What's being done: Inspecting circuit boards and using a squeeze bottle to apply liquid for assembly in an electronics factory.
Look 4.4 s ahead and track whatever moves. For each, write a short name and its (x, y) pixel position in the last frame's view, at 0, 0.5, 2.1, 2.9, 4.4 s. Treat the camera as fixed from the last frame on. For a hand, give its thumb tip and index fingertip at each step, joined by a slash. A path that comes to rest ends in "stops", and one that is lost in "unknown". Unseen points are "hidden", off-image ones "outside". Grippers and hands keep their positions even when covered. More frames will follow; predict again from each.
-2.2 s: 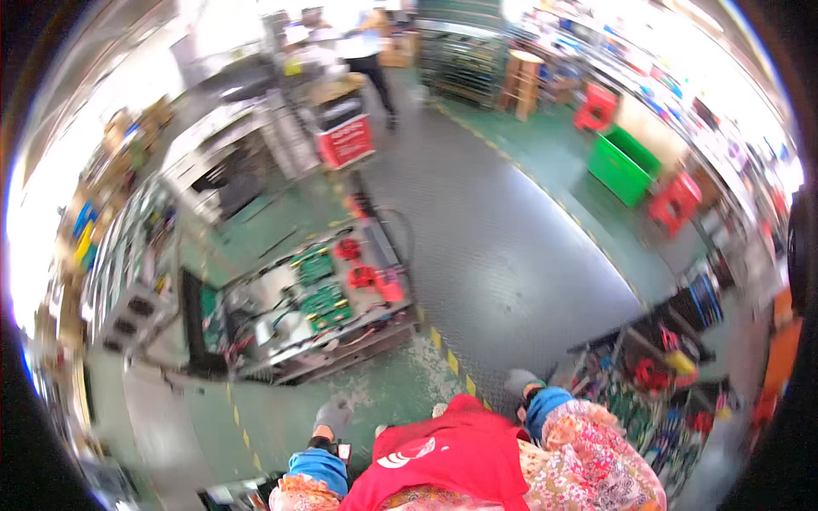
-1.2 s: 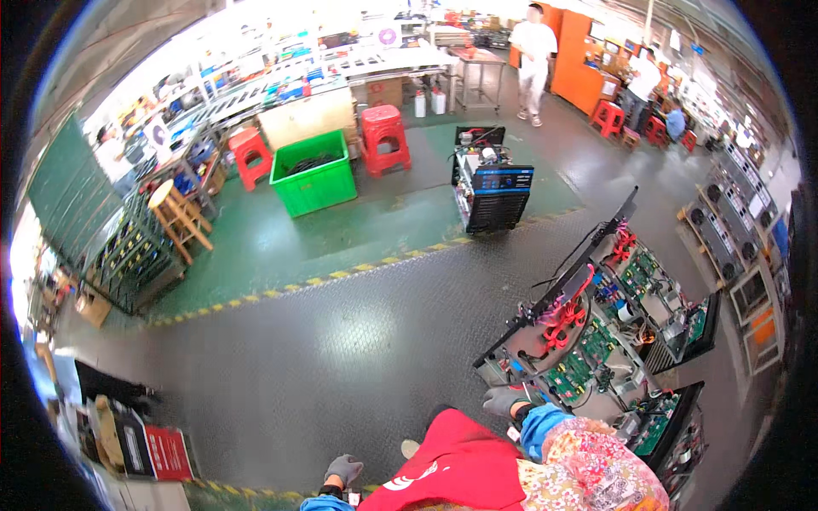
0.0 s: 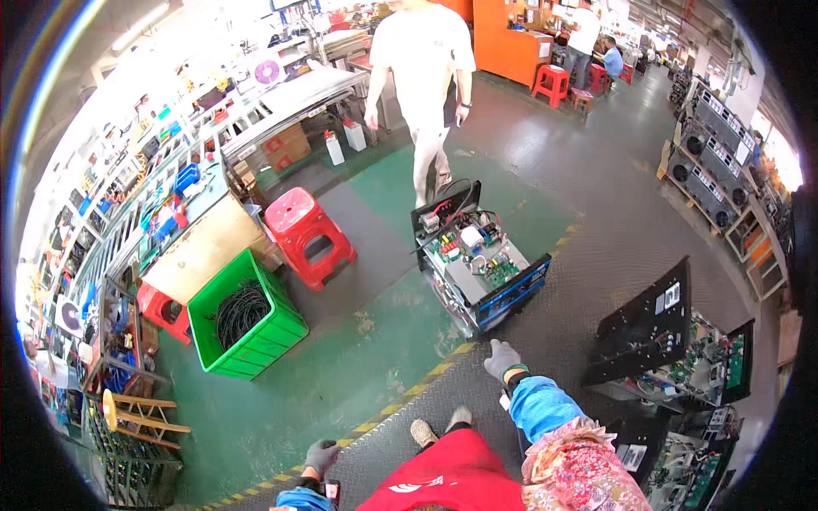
small open welding machine with blue front panel: (477, 262) (477, 262) (457, 262) (460, 291) (536, 442)
left hand: (339, 450)/(338, 447) (346, 454)/(343, 456) (263, 293)/(267, 292) (414, 184)/(426, 188) (546, 321)/(545, 324)
right hand: (488, 361)/(494, 346) (482, 306)/(481, 296) (388, 297)/(397, 299) (399, 335)/(410, 336) (458, 366)/(484, 376)

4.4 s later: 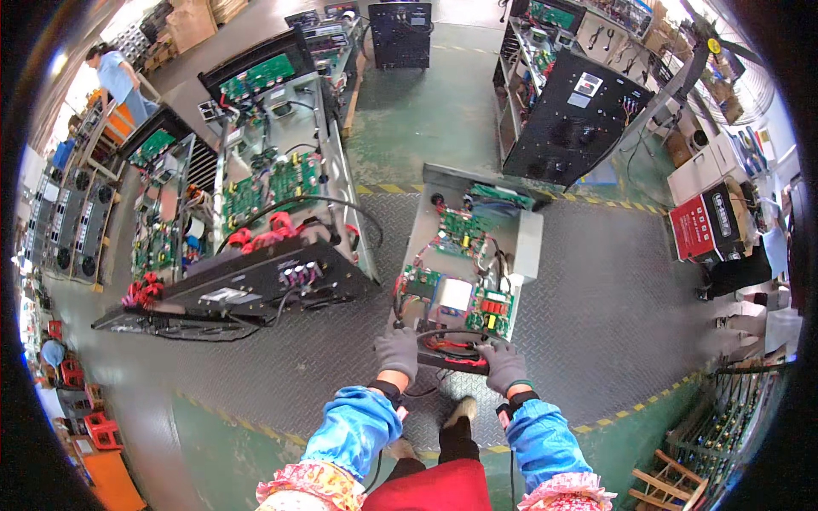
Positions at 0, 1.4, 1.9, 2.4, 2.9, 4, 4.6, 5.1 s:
small open welding machine with blue front panel: (467, 268) (433, 78) (413, 61) (401, 62) (388, 56) (385, 64) stops
left hand: (403, 338)/(402, 337) (410, 115)/(409, 115) (407, 92)/(403, 89) (400, 84)/(399, 86) (354, 78)/(354, 81) (420, 165)/(410, 176) (560, 288)/(557, 293) (498, 289)/(490, 298)
right hand: (491, 370)/(481, 349) (478, 116)/(466, 108) (462, 81)/(449, 76) (436, 74)/(450, 75) (407, 80)/(406, 80) (477, 74)/(478, 75) (411, 182)/(392, 197) (392, 96)/(393, 94)

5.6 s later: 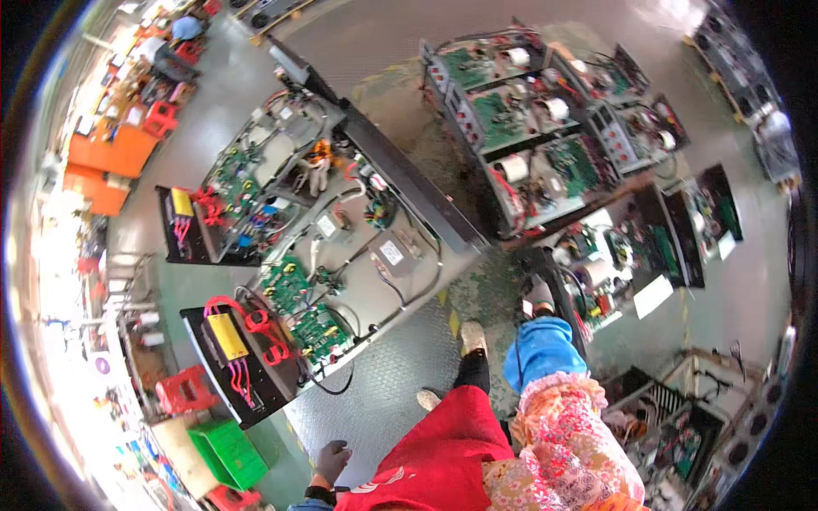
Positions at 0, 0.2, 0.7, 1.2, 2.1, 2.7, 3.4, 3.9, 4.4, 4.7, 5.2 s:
small open welding machine with blue front panel: (607, 268) (599, 266) (596, 266) (591, 269) (572, 262) stops
left hand: (349, 452)/(345, 445) (361, 451)/(356, 445) (381, 449)/(374, 442) (380, 447)/(374, 439) (359, 489)/(360, 485) (350, 481)/(350, 476) (356, 480)/(358, 476) (365, 479)/(364, 475) (365, 479)/(366, 475) (369, 479)/(368, 475) (349, 482)/(351, 478)
right hand: (525, 289)/(528, 279) (526, 291)/(531, 285) (536, 294)/(539, 289) (537, 295)/(540, 291) (317, 395)/(321, 392) (273, 388)/(276, 384) (259, 395)/(255, 389) (258, 391)/(251, 381) (261, 384)/(255, 373) (260, 381)/(257, 370) (273, 373)/(276, 362)

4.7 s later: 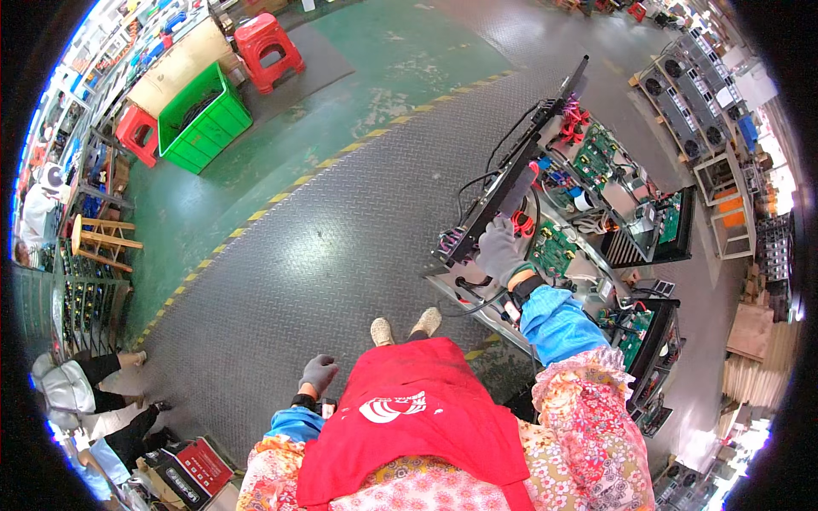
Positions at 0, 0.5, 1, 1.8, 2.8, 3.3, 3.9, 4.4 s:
left hand: (333, 368)/(330, 360) (330, 357)/(327, 350) (331, 351)/(326, 345) (336, 348)/(329, 340) (336, 296)/(331, 290) (285, 250)/(288, 250) (301, 210)/(305, 212) (323, 177)/(321, 176)
right hand: (481, 253)/(486, 243) (493, 266)/(498, 263) (488, 211)/(482, 215) (481, 224)/(475, 218) (501, 252)/(496, 255) (489, 237)/(506, 244) (504, 233)/(510, 244) (540, 174)/(540, 186)

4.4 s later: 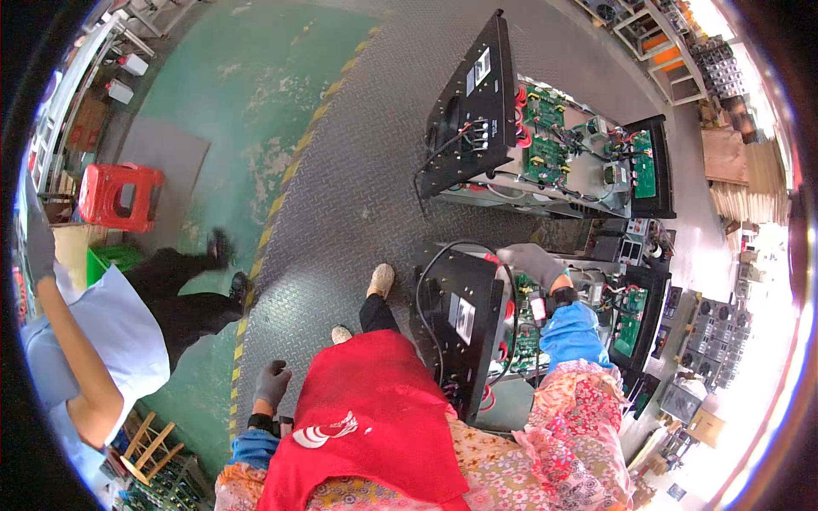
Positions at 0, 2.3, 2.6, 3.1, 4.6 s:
left hand: (287, 372)/(282, 363) (224, 329)/(227, 323) (213, 334)/(216, 326) (215, 331)/(216, 320) (220, 328)/(221, 317)
right hand: (503, 256)/(504, 255) (414, 404)/(415, 394) (429, 390)/(441, 382) (432, 381)/(439, 371) (427, 361)/(428, 361)

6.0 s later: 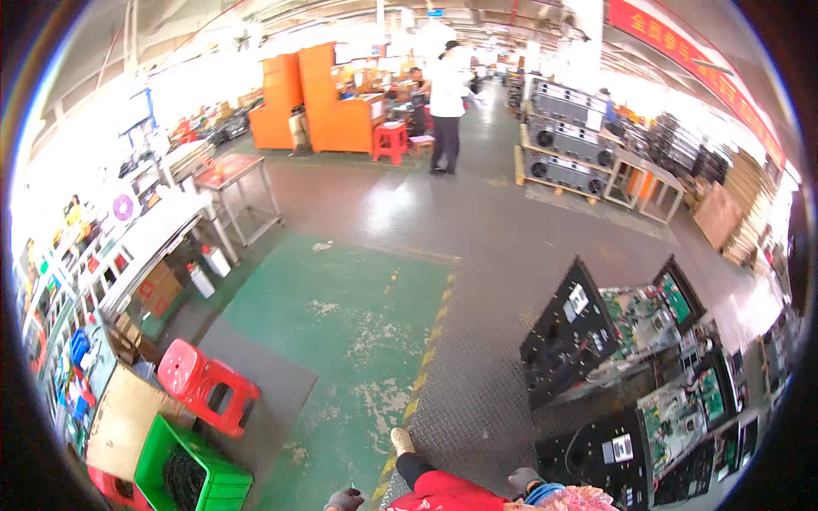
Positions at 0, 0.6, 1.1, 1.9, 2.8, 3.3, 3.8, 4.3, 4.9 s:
white paper slips: hidden hidden (88, 360) (88, 360) (88, 360) (88, 360) (88, 360) (88, 360) (70, 356)
left hand: (359, 498)/(357, 497) (327, 492)/(327, 494) (244, 420)/(245, 425) (189, 355)/(192, 360) (90, 369)/(93, 377) (93, 402)/(102, 409) (89, 389)/(95, 396) (92, 368)/(93, 380) (72, 356)/(73, 355)
right hand: (509, 480)/(512, 480) (382, 351)/(384, 351) (339, 330)/(345, 331) (251, 269)/(253, 268) (181, 279)/(183, 280) (141, 290)/(143, 292) (139, 297)/(142, 299) (135, 301)/(138, 302) (120, 302)/(122, 305)

